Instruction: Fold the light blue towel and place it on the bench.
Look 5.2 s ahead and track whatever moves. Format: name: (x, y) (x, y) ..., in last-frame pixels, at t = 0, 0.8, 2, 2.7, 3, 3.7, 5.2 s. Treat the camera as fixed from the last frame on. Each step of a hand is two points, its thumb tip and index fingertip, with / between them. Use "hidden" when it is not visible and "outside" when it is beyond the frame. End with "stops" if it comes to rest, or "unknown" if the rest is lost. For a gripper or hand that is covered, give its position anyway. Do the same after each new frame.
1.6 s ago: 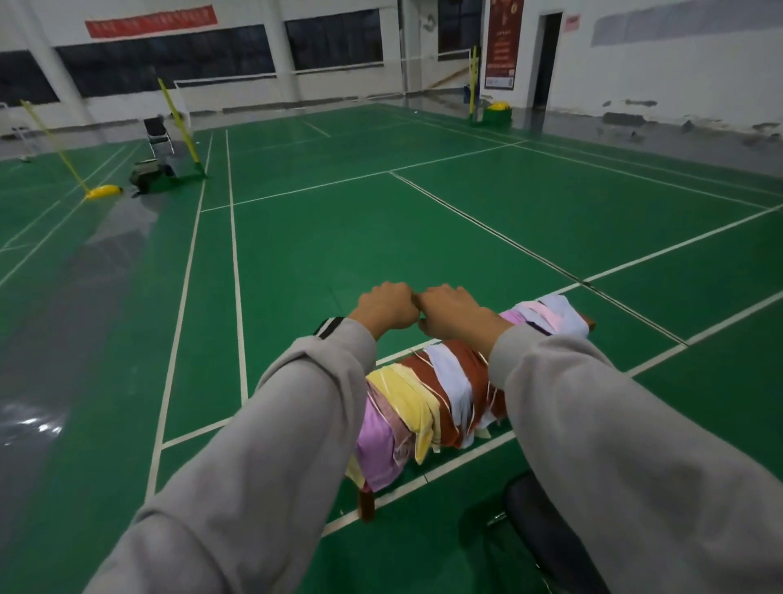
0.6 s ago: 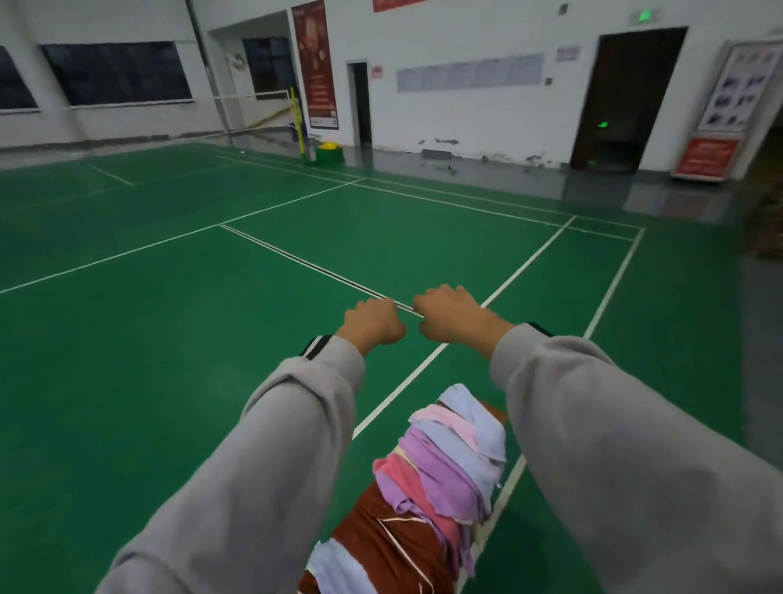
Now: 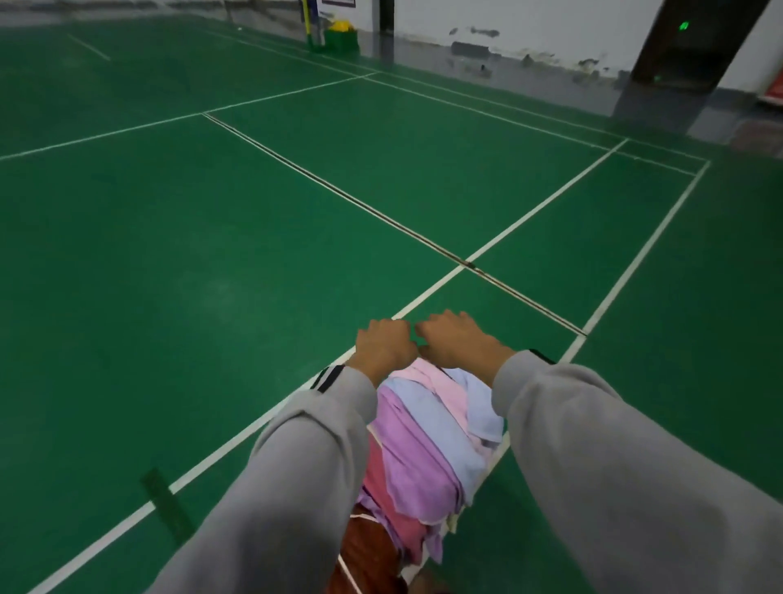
light blue towel: (481, 407) (481, 407) (481, 388) (505, 395) (493, 403) (411, 506) (359, 495)
left hand: (411, 345)/(405, 337) (462, 463)/(454, 450) (470, 415)/(464, 403) (475, 414)/(464, 384) (494, 373)/(467, 356) (384, 364)/(393, 368) (304, 402)/(318, 402)
right hand: (421, 346)/(423, 333) (478, 473)/(472, 454) (481, 415)/(481, 413) (505, 357)/(492, 348) (475, 355)/(463, 353) (387, 414)/(379, 419) (348, 425)/(330, 421)

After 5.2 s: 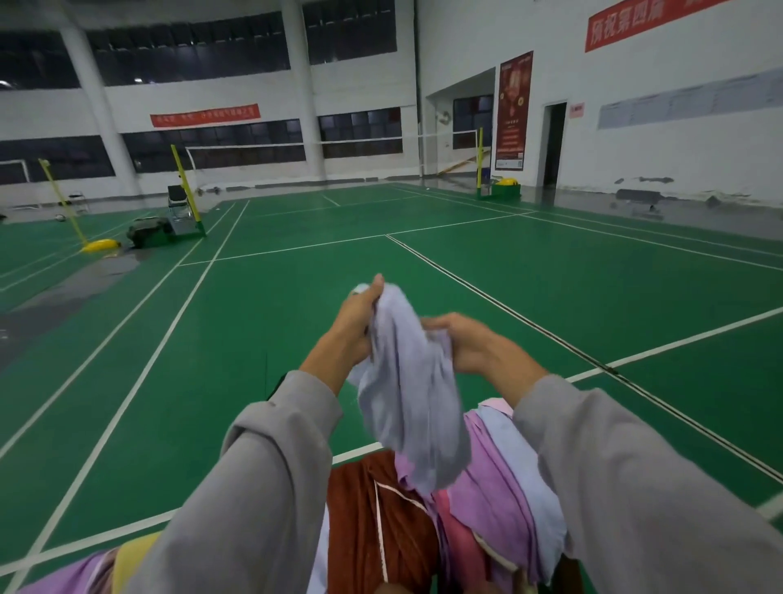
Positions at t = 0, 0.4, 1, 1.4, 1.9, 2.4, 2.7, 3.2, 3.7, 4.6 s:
light blue towel: (410, 386) (388, 394) (386, 371) (418, 406) (383, 344) (388, 373) (388, 364) (396, 360) (384, 348) (387, 346)
left hand: (387, 280)/(397, 299) (340, 285)/(341, 292) (365, 306)/(367, 311) (303, 290)/(304, 291) (283, 277)/(287, 272) (305, 297)/(309, 284) (297, 297)/(290, 298) (284, 299)/(291, 295) (270, 283)/(274, 291) (282, 263)/(274, 291)
right hand: (414, 319)/(403, 334) (422, 286)/(421, 289) (411, 307)/(412, 331) (462, 324)/(446, 324) (440, 305)/(449, 304) (444, 286)/(447, 287) (457, 281)/(471, 284) (473, 269)/(469, 258) (484, 256)/(493, 263) (496, 254)/(498, 264)

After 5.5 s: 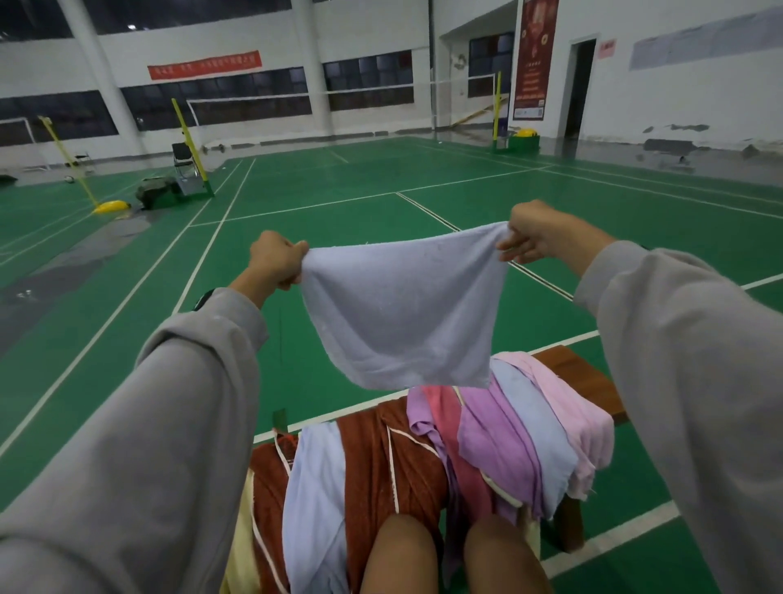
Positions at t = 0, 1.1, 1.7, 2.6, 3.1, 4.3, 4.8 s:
light blue towel: (404, 309) (401, 459) (400, 463) (382, 458) (392, 457) (439, 444) (431, 434)
left hand: (301, 247)/(298, 269) (310, 449)/(300, 458) (307, 424)/(295, 439) (339, 450)/(319, 458) (348, 428)/(344, 435) (409, 424)/(388, 414) (424, 409)/(414, 419)
right hand: (525, 227)/(515, 232) (511, 425)/(518, 428) (498, 412)/(498, 414) (398, 415)/(394, 418) (330, 454)/(336, 443) (462, 437)/(477, 432) (453, 417)/(457, 422)

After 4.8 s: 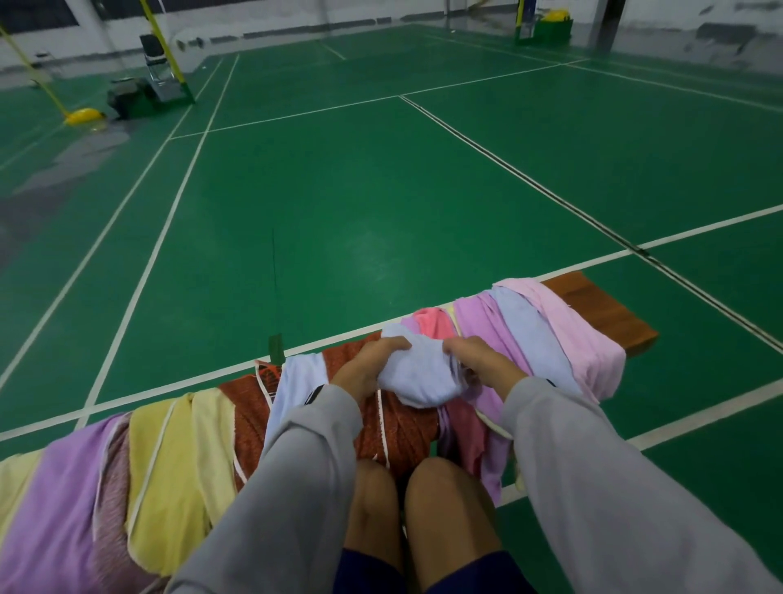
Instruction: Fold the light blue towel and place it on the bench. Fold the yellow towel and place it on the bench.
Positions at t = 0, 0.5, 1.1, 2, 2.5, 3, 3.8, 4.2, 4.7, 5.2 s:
light blue towel: (421, 369) (396, 332) (290, 386) (211, 447) stops
pale yellow towel: (15, 485) (15, 485) (15, 485) (15, 485) (15, 485) outside outside outside (150, 345) (198, 308)
left hand: (413, 343)/(404, 353) (375, 340)/(372, 347) (233, 401)/(228, 402) (42, 511)/(51, 514) outside outside outside outside outside outside/(8, 242)
right hand: (446, 351)/(451, 356) (420, 327)/(431, 320) (321, 374)/(327, 370) (153, 452)/(159, 432) (11, 550)/outside (30, 553)/outside outside outside (186, 245)/(170, 241) (224, 185)/(226, 190)

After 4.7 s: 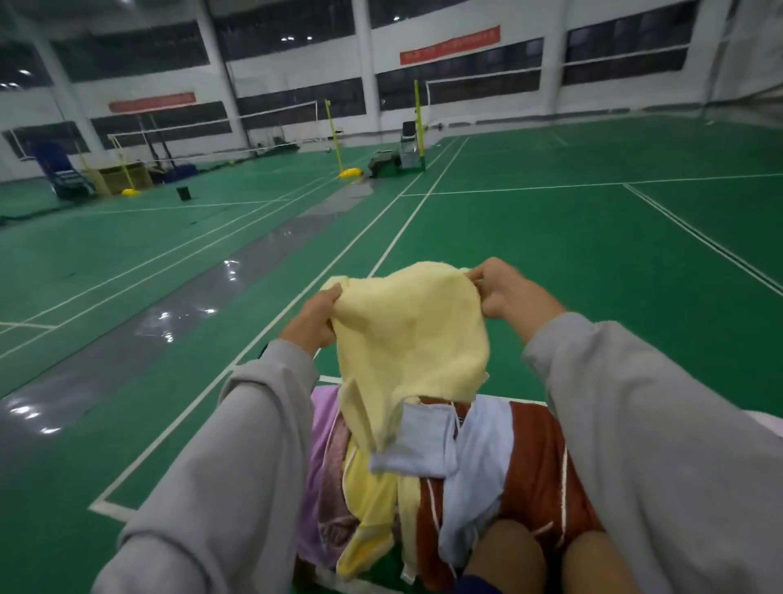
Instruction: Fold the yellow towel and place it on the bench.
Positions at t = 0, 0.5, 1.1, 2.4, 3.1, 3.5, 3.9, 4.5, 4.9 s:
pale yellow towel: (410, 343) (453, 327) (480, 338) (511, 333) (529, 317) (542, 317) (558, 333) (546, 329) (557, 325)
left hand: (340, 287)/(348, 295) (385, 252)/(388, 257) (391, 239)/(407, 255) (430, 226)/(422, 240) (445, 225)/(445, 237) (444, 240)/(447, 233) (451, 250)/(447, 249) (447, 257)/(451, 253) (456, 254)/(461, 259)
right hand: (471, 283)/(464, 278) (516, 249)/(518, 253) (551, 255)/(563, 263) (631, 240)/(641, 239) (642, 235)/(650, 237) (688, 237)/(674, 236) (720, 242)/(700, 248) (704, 252)/(689, 260) (710, 248)/(696, 252)

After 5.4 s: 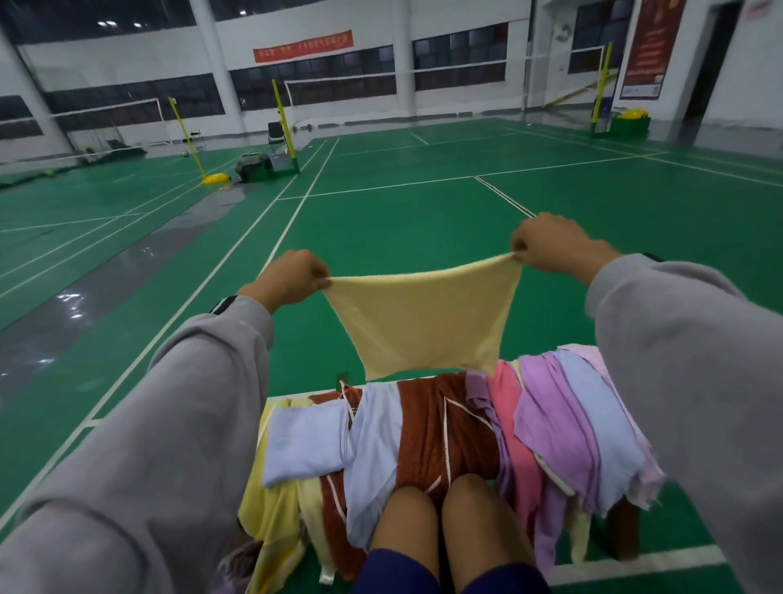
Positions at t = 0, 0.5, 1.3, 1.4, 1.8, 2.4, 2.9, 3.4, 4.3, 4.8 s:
pale yellow towel: (426, 318) (444, 445) (437, 416) (437, 417) (439, 425) (425, 425) (452, 418) (467, 422) (479, 422) (436, 393)
left hand: (325, 282)/(324, 284) (333, 443)/(334, 439) (349, 375)/(349, 381) (350, 378)/(350, 385) (377, 411)/(363, 402) (384, 383)/(382, 391) (409, 382)/(409, 385) (445, 358)/(434, 356) (466, 416)/(449, 415) (421, 375)/(420, 384)
right hand: (525, 252)/(522, 256) (579, 435)/(570, 431) (518, 367)/(516, 370) (516, 370)/(515, 375) (494, 377)/(490, 378) (388, 412)/(400, 412) (389, 403)/(405, 408) (461, 422)/(463, 407) (494, 410)/(511, 413) (459, 385)/(460, 392)

